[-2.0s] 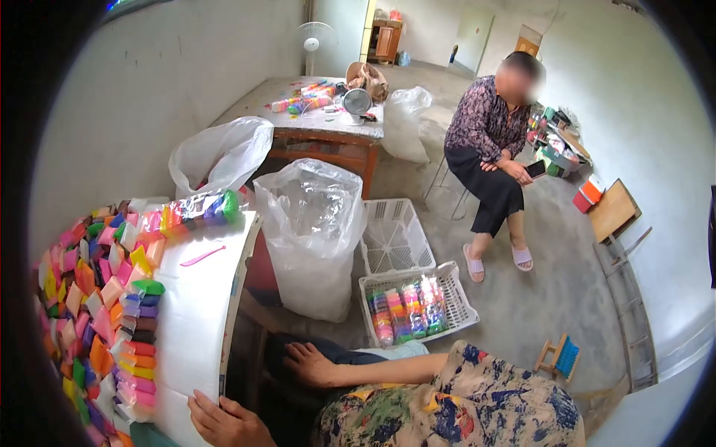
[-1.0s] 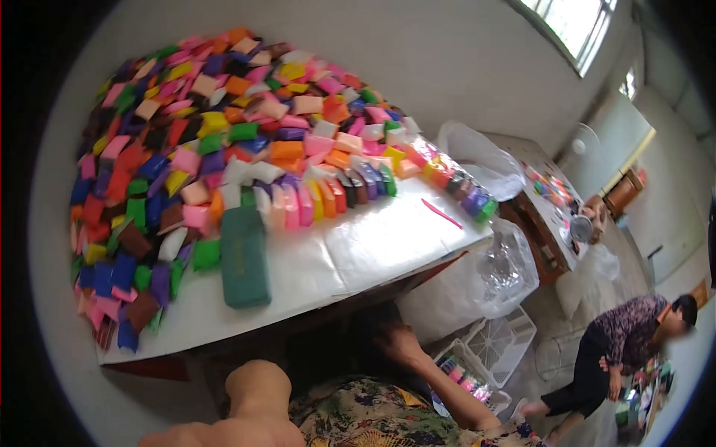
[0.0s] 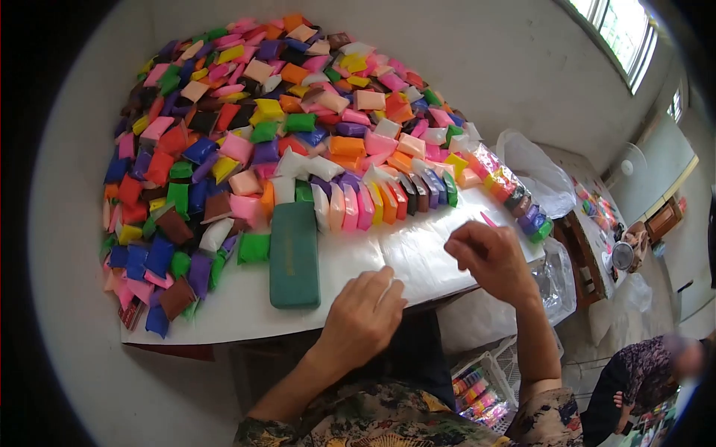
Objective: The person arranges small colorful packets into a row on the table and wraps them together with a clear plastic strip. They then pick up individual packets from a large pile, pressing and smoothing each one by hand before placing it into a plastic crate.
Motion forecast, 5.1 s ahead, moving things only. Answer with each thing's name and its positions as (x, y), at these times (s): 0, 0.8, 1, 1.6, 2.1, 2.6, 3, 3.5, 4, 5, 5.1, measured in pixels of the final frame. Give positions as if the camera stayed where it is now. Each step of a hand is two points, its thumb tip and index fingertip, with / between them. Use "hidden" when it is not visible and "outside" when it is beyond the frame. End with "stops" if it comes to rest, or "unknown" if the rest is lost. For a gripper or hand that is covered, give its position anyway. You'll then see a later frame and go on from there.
white clay packet: (216, 235) (216, 235) (216, 235) (216, 235) (208, 247) (352, 229) (415, 258) (407, 255) (393, 280) (412, 282) (409, 281)
left hand: (400, 303)/(399, 284) (390, 288)/(383, 269) (391, 292)/(382, 272) (393, 292)/(383, 280) (391, 291)/(382, 277) (386, 289)/(386, 273) (407, 272)/(399, 282) (404, 267)/(392, 278) (385, 291)/(384, 279) (392, 292)/(390, 289) (392, 291)/(390, 288)
right hand: (448, 245)/(453, 244) (339, 113)/(342, 105) (306, 110)/(305, 101) (221, 123)/(216, 116) (224, 239)/(206, 238) (362, 216)/(348, 209) (416, 256)/(414, 248) (416, 282)/(412, 250) (400, 297)/(394, 258) (419, 301)/(434, 287) (417, 296)/(430, 291)

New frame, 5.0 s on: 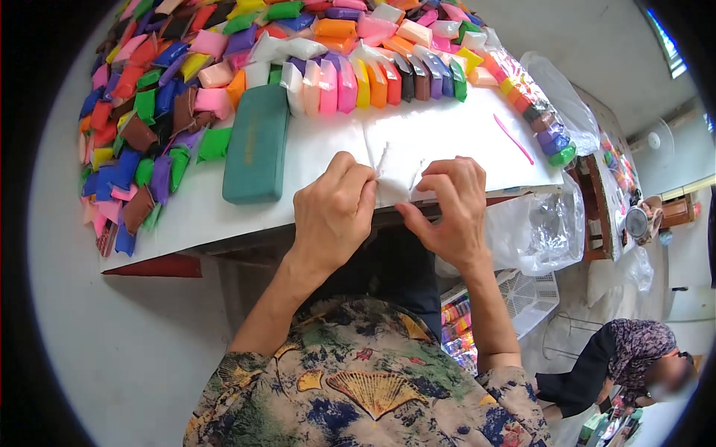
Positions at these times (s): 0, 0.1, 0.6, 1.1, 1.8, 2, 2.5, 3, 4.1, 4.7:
white clay packet: (397, 177) (394, 174) (389, 166) (387, 168) (291, 120) (292, 112) (286, 111) (291, 116) stops
peach clay packet: (216, 75) (216, 75) (216, 75) (216, 75) (216, 75) (216, 75) (216, 75) (216, 75) (385, 150) (365, 169)
left hand: (370, 186)/(367, 181) (370, 184)/(368, 180) (369, 186)/(370, 180) (359, 194)/(360, 182) (277, 197)/(239, 159) (278, 197)/(240, 158) (277, 199)/(241, 160) (192, 127)/(177, 101) (391, 171)/(366, 146) (361, 187)/(357, 152)
right hand: (406, 203)/(426, 186) (404, 196)/(420, 189) (407, 187)/(415, 186) (393, 166)/(403, 145) (303, 139)/(303, 103) (302, 138)/(304, 105) (296, 138)/(296, 109) (296, 142)/(298, 102) (429, 180)/(441, 148) (376, 193)/(372, 149)

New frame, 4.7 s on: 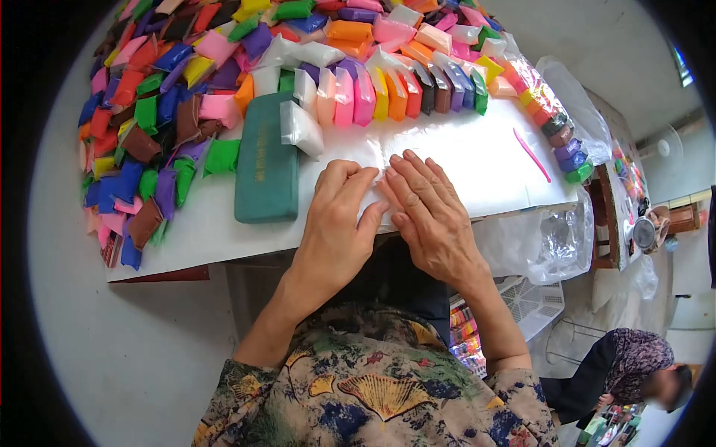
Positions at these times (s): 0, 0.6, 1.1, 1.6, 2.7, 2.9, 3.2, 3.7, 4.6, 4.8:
peach clay packet: (383, 190) (395, 189) (408, 177) (405, 176) (429, 201) (432, 187) (429, 178) (435, 186) (321, 127) (321, 124)
left hand: (379, 210)/(375, 173) (379, 192)/(377, 186) (384, 198)/(380, 193) (376, 201)/(381, 191) (431, 206)/(425, 175) (434, 187)/(432, 167) (431, 172)/(430, 154) (431, 195)/(432, 170) (253, 201)/(238, 180) (255, 201)/(239, 180)
right hand: (394, 216)/(392, 170) (403, 216)/(400, 167) (420, 205)/(431, 202) (419, 209)/(432, 202) (499, 179)/(481, 187) (549, 156)/(550, 162) (516, 196)/(505, 208) (462, 164)/(464, 161) (325, 152)/(333, 126) (329, 147)/(335, 122)

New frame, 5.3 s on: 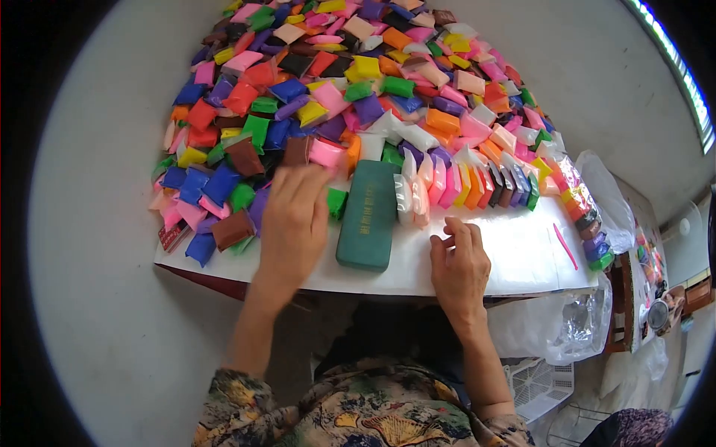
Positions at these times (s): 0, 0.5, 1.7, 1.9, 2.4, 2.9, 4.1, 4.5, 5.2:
light pink clay packet: (327, 154) (336, 149) (478, 265) (478, 260) (473, 260) (482, 262) (483, 268) (464, 228) (435, 206)
left hand: (320, 194)/(326, 169) (323, 152)/(329, 135) (474, 279)/(474, 241) (458, 276)/(466, 241) (456, 278)/(461, 263) (460, 273)/(459, 269) (459, 288)/(464, 282) (413, 259)/(417, 242) (380, 249)/(383, 242)
right hand: (435, 241)/(448, 220) (442, 250)/(451, 229) (500, 248)/(491, 249) (498, 241)/(499, 242) (465, 280)/(478, 244) (489, 286)/(500, 253) (492, 277)/(496, 269) (461, 246)/(477, 235) (433, 229)/(448, 220)

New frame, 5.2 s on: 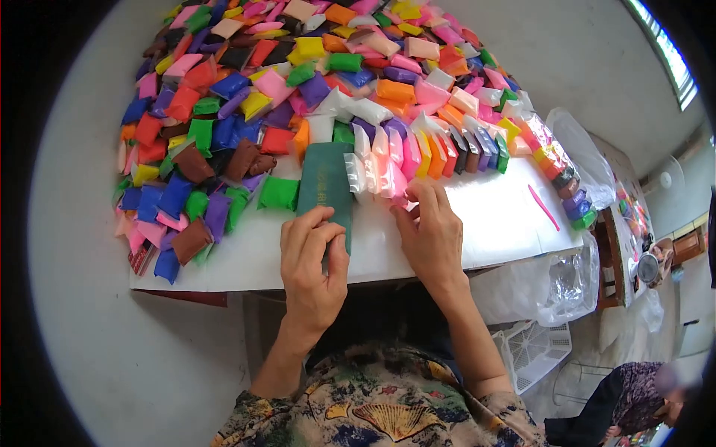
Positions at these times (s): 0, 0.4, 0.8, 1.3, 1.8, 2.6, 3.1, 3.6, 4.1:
hot pink clay packet: (272, 34) (272, 34) (272, 34) (272, 34) (273, 12) (304, 49) (460, 227) (446, 236) (438, 236)
left hand: (338, 237)/(339, 229) (283, 207)/(283, 194) (244, 64)/(249, 58) (278, 60)/(280, 57) (265, 13)/(259, 3) (283, 44)/(289, 38) (452, 251)/(453, 225) (433, 252)/(436, 229) (433, 251)/(435, 232)
right hand: (395, 206)/(411, 195) (405, 213)/(416, 199) (424, 232)/(432, 224) (424, 236)/(430, 228) (423, 234)/(427, 226) (423, 232)/(427, 227) (481, 214)/(478, 214) (447, 253)/(458, 215) (440, 258)/(452, 219)

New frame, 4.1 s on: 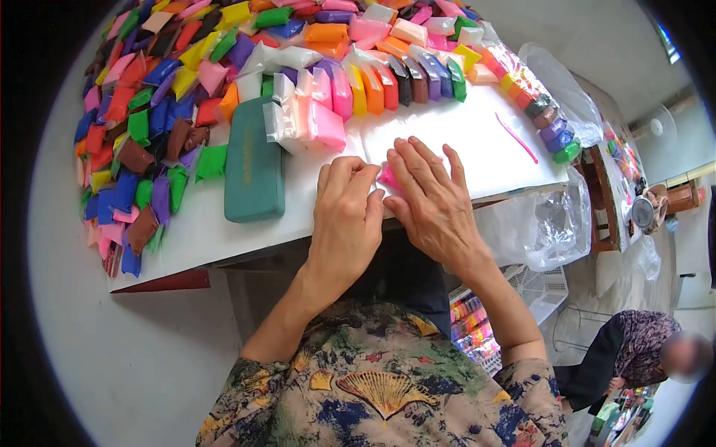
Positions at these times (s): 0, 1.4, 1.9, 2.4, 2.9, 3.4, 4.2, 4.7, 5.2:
hot pink clay packet: (392, 178) (405, 171) (406, 170) (388, 131) (340, 124) stops
yellow clay packet: (200, 50) (200, 50) (200, 50) (200, 50) (200, 50) (200, 50) (200, 50) (198, 41) (449, 165)
left hand: (375, 194)/(376, 171) (385, 199)/(383, 197) (388, 207)/(383, 196) (363, 201)/(363, 176) (342, 195)/(343, 173) (343, 194)/(347, 179) (158, 68)/(156, 55) (197, 46)/(198, 32) (423, 171)/(414, 124)
right hand: (388, 201)/(396, 154) (423, 200)/(430, 198) (414, 205)/(428, 181) (374, 164)/(393, 119) (347, 153)/(356, 106) (347, 142)/(360, 122) (375, 165)/(384, 152) (376, 160)/(386, 146) (446, 180)/(461, 147)

